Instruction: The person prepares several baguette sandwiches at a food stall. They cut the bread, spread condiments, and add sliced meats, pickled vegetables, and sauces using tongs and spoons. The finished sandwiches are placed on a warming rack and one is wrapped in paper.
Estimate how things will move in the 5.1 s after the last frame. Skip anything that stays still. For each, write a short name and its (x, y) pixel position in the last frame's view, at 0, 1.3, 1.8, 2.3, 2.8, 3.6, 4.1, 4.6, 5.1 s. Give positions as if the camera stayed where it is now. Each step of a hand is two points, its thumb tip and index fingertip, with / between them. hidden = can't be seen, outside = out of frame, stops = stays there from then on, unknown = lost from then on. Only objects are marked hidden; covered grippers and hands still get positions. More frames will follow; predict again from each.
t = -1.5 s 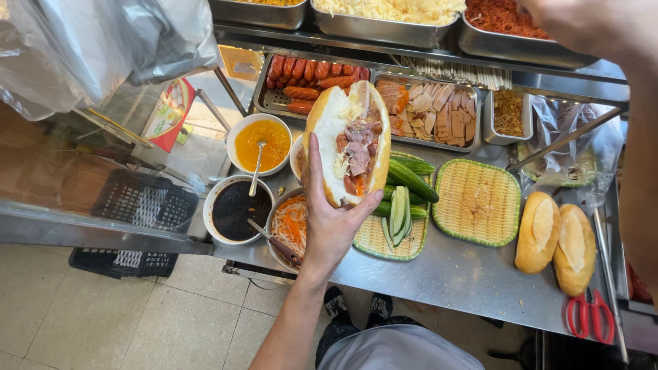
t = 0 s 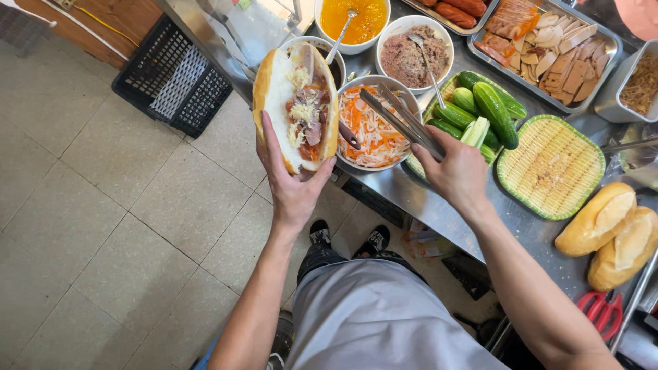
filled baguette sandwich: (296, 108) (272, 136) (298, 67) (301, 105) (289, 75) (388, 138) (655, 347) outside outside
short metal tongs: (403, 121) (402, 141) stops
sauce ladle with dark handle: (344, 132) (369, 65) (401, 111) (448, 66) (434, 118) (316, 107) stops
left hand: (333, 160)/(264, 112) (297, 180)/(234, 138) (336, 120)/(258, 65) (327, 184)/(244, 110) (320, 141)/(247, 71) (381, 212)/(362, 149) outside outside outside
right hand: (413, 148)/(427, 128) (418, 80)/(415, 74) (481, 138)/(475, 134) (552, 169)/(543, 152) (531, 223)/(528, 199) (417, 190)/(418, 158) outside outside outside

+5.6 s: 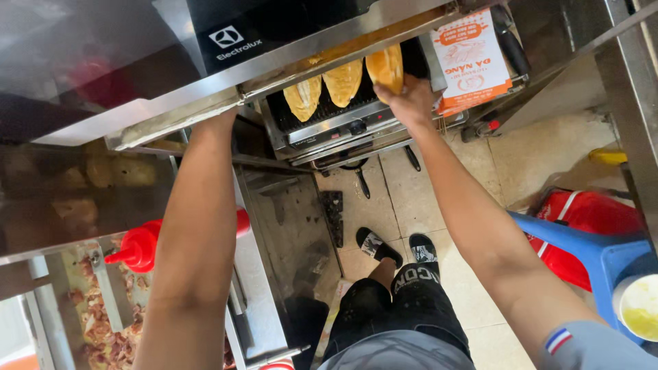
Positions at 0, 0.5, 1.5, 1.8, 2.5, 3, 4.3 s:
filled baguette sandwich: (385, 66) (385, 83) (387, 113) stops
sandwich press lid: (342, 81) (339, 79) (349, 117) (347, 111) stops
white and orange paper sleeve: (470, 60) (470, 60) (440, 97) (448, 94) (338, 205) outside (332, 205)
left hand: (248, 75)/(244, 65) (282, 112)/(280, 100) (356, 169)/(343, 144) (404, 168)/(396, 146) (307, 315)/(315, 299) outside (326, 238)/(313, 225)
right hand: (378, 90)/(387, 82) (385, 76)/(392, 74) (470, 117)/(483, 118) (490, 110)/(491, 114) (331, 297)/(328, 289) outside (401, 246)/(388, 230)

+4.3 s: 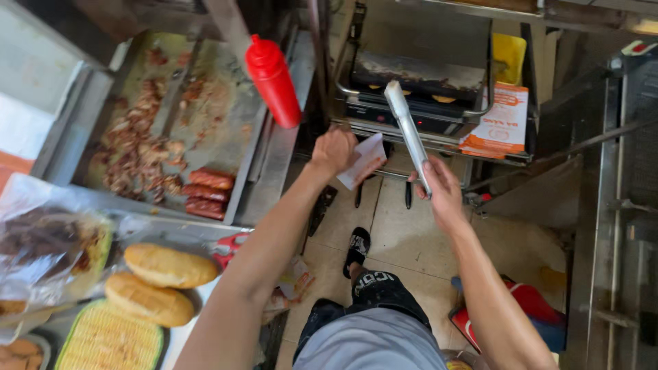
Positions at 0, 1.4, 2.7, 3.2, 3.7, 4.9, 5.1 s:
sandwich press lid: (422, 57) (440, 16) (311, 129) stops
white and orange paper sleeve: (363, 161) (366, 66) (43, 284) (78, 283) (80, 290) stops
long metal tongs: (408, 134) (441, 160) (177, 294) (181, 195) hidden hidden hidden
toasted baguette sandwich: (374, 86) (409, 136) (174, 258) (167, 268) (165, 262) stops
left hand: (358, 157)/(351, 145) (368, 70)/(356, 65) (117, 271)/(110, 275) (149, 264)/(139, 271) outside unknown
right hand: (425, 166)/(417, 157) (449, 198)/(445, 189) (262, 251)/(250, 235) (237, 174)/(239, 168) unknown

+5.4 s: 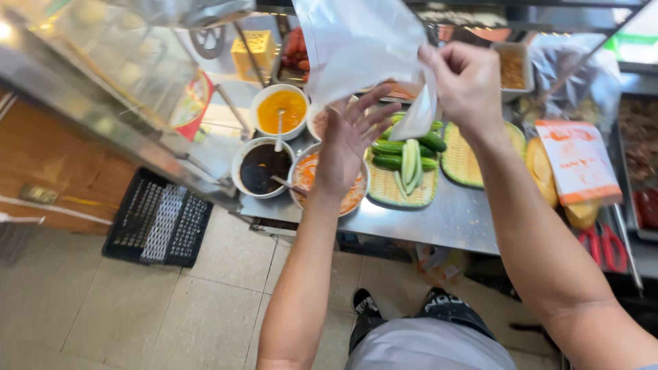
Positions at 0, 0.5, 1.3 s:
clear plastic bag: (360, 53) (538, 167) (604, 214)
left hand: (332, 110)/(364, 85) (565, 177)/(553, 169) (576, 193)/(582, 201)
right hand: (424, 50)/(426, 75) (577, 184)/(582, 185) (644, 181)/(629, 185)

